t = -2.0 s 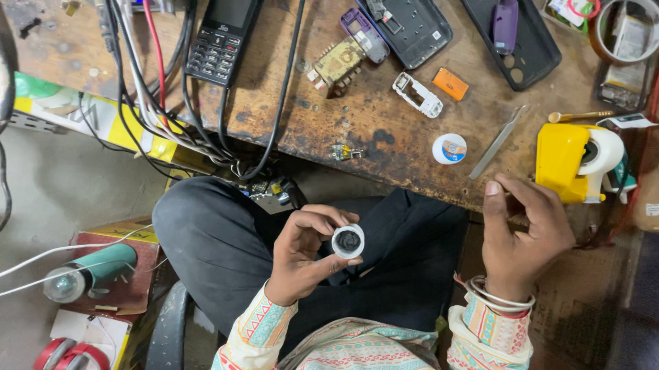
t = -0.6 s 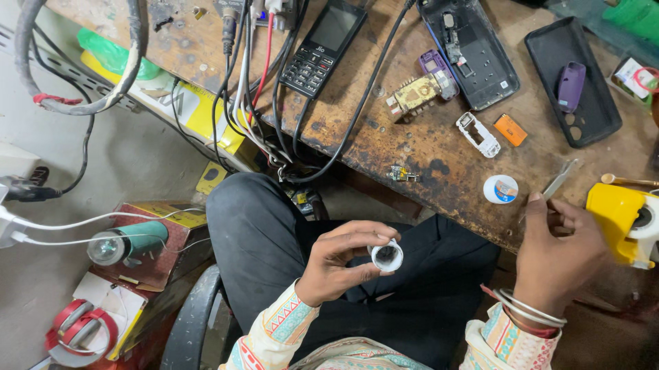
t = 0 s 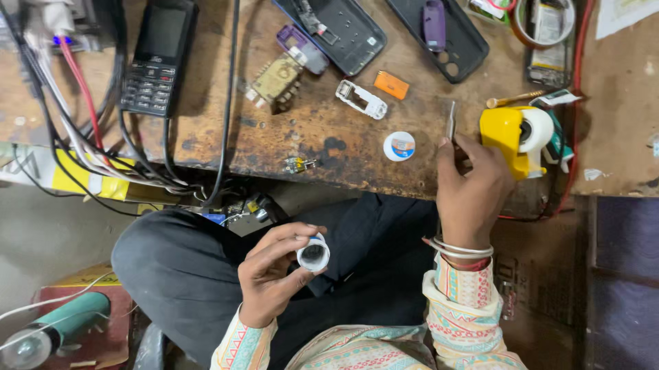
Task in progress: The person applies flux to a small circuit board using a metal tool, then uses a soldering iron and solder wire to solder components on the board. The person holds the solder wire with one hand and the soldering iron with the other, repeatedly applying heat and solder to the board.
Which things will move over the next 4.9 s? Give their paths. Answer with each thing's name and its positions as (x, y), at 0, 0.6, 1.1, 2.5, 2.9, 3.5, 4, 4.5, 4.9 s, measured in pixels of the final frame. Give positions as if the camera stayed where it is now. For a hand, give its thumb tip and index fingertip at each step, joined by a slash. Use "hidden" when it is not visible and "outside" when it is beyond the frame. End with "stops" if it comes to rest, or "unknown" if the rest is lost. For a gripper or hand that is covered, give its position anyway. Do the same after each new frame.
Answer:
small white flux paste jar: (313, 254) (315, 252) (313, 255) (302, 248) (307, 246) (301, 246) (310, 233) (310, 225) (309, 225)
curved metal tweezers: (449, 137) (451, 142) (460, 145) (381, 242) (338, 272) (366, 246) (377, 200) (336, 209) (336, 210)
left hand: (316, 271)/(308, 240) (319, 270)/(311, 237) (317, 271)/(308, 239) (310, 262)/(295, 237) (315, 260)/(300, 235) (311, 257)/(295, 234) (307, 254)/(305, 223) (305, 245)/(303, 215) (305, 247)/(302, 216)
right hand: (445, 142)/(457, 136) (447, 146)/(458, 139) (459, 146)/(467, 147) (374, 246)/(381, 234) (331, 259)/(337, 250) (359, 249)/(367, 233) (377, 202)/(390, 190) (343, 204)/(351, 199) (345, 206)/(352, 200)

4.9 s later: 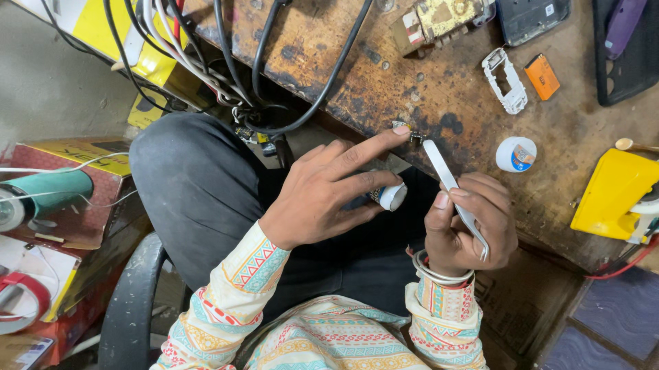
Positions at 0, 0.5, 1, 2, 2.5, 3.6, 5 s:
curved metal tweezers: (456, 197) (450, 194) (447, 192) (496, 175) (488, 164) (488, 185) (477, 200)
right hand: (448, 192)/(461, 189) (443, 188)/(456, 185) (437, 187)/(453, 183) (474, 169)/(484, 158) (459, 155)/(471, 148) (465, 166)/(478, 158) (459, 192)/(483, 180)

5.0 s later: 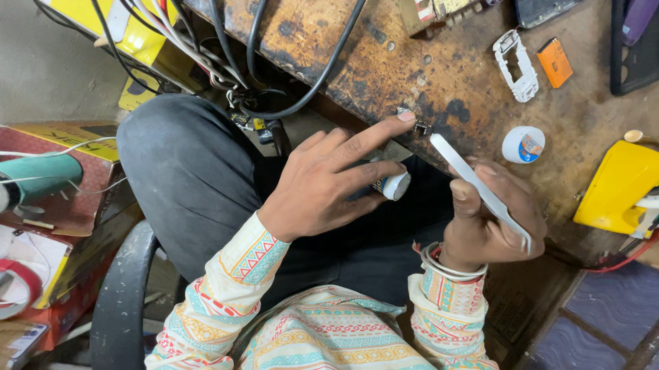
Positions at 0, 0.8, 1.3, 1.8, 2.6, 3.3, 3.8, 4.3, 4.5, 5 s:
small white flux paste jar: (391, 183) (392, 183) (389, 184) (391, 185) (405, 208) (413, 251) (387, 264) (386, 305) (392, 327) outside
curved metal tweezers: (482, 190) (451, 190) (480, 181) (490, 189) (502, 217) (476, 274) (484, 265) (474, 300) (481, 310) (488, 306)
left hand: (370, 201)/(390, 171) (374, 200)/(392, 170) (372, 201)/(392, 170) (372, 201)/(393, 171) (393, 225)/(412, 187) (398, 262)/(429, 230) (378, 270)/(403, 239) (374, 318)/(392, 285) (380, 348)/(404, 308) outside/(423, 349)
right hand: (464, 181)/(488, 169) (436, 169)/(457, 177) (448, 151)/(471, 151) (467, 179)/(495, 162) (537, 220)/(507, 220) (463, 269)/(473, 262) (464, 250)/(473, 244) (444, 285)/(470, 294) (460, 297)/(493, 305) (476, 297)/(511, 300)

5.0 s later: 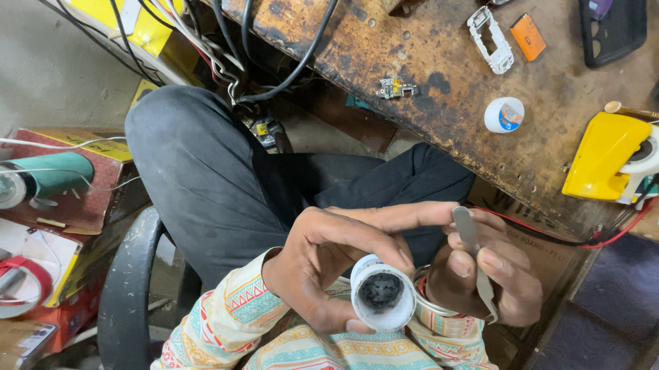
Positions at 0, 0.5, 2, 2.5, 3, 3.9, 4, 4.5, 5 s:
small white flux paste jar: (382, 292) (397, 302) (437, 208) (446, 214) (585, 165) (590, 115) (634, 116) stops
curved metal tweezers: (476, 264) (461, 268) (468, 261) hidden hidden (611, 165) (624, 178) (503, 117) (504, 70)
left hand: (362, 327)/(399, 278) (379, 328)/(410, 282) (410, 257)/(375, 187) (380, 281)/(375, 192) (357, 232)/(332, 152) (396, 90)/(398, 52) (396, 92)/(398, 50) (300, 78)/(300, 75) unknown
right hand: (464, 257)/(498, 256) (446, 262)/(467, 256) (417, 221)/(454, 197) (431, 224)/(453, 196) (548, 168)/(602, 159) (562, 133)/(600, 138) (574, 149)/(600, 146) (481, 124)/(494, 114) (472, 136)/(503, 117)

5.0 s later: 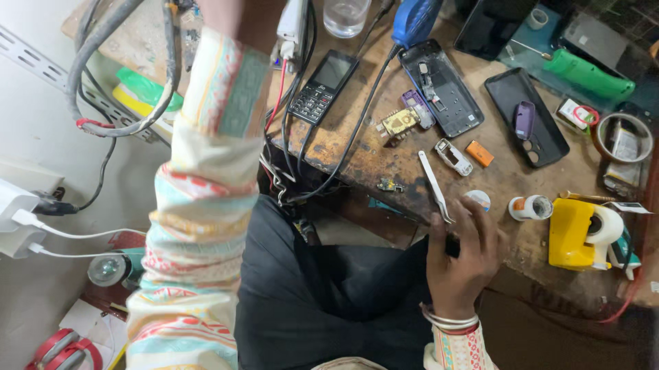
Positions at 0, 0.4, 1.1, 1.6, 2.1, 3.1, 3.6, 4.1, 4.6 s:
dark-handled soldering iron: hidden hidden (55, 77) (591, 264) (570, 306) (496, 314) (496, 330) (471, 288) (455, 289)
blue solder wire spool: hidden hidden hidden hidden hidden hidden (324, 179) (359, 241) (391, 266)
left hand: outside outside (211, 62)/(167, 55) (309, 203)/(289, 174) outside (187, 35)/(201, 31) (305, 186)/(306, 178) (360, 249)/(350, 236) (389, 278)/(388, 256)
right hand: (438, 217)/(454, 203) (456, 249)/(464, 245) (418, 262)/(463, 259) (503, 273)/(513, 254) (525, 328)/(505, 294) (457, 320)/(501, 303) (482, 323)/(517, 326) (456, 282)/(490, 267) (417, 281)/(445, 276)

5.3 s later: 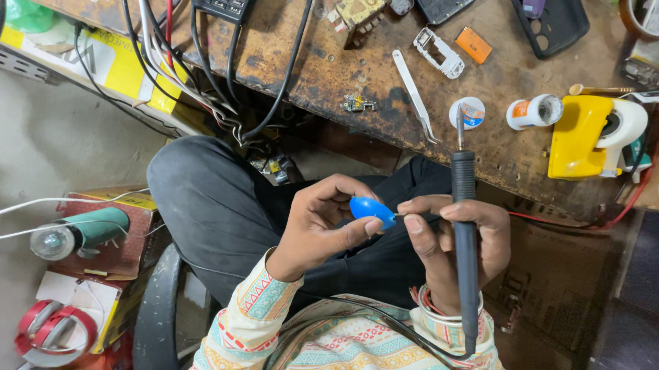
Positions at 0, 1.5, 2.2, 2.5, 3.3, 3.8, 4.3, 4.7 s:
dark-handled soldering iron: (465, 226) (430, 225) (444, 225) (433, 224) (451, 229) (449, 230) (451, 224) (456, 228)
blue solder wire spool: (372, 212) (348, 214) (342, 213) (347, 214) (355, 213) (352, 215) (356, 218) (354, 223)
left hand: (373, 225)/(370, 204) (370, 225)/(370, 215) (364, 219)/(366, 215) (368, 222)/(371, 213) (356, 228)/(360, 217) (351, 231)/(360, 213) (356, 239)/(360, 213) (367, 246)/(368, 228)
right hand: (413, 220)/(451, 212) (381, 212)/(414, 215) (403, 213)/(426, 219) (392, 218)/(424, 219) (398, 223)/(445, 209) (394, 223)/(441, 216) (395, 224)/(446, 215) (402, 222)/(447, 210)

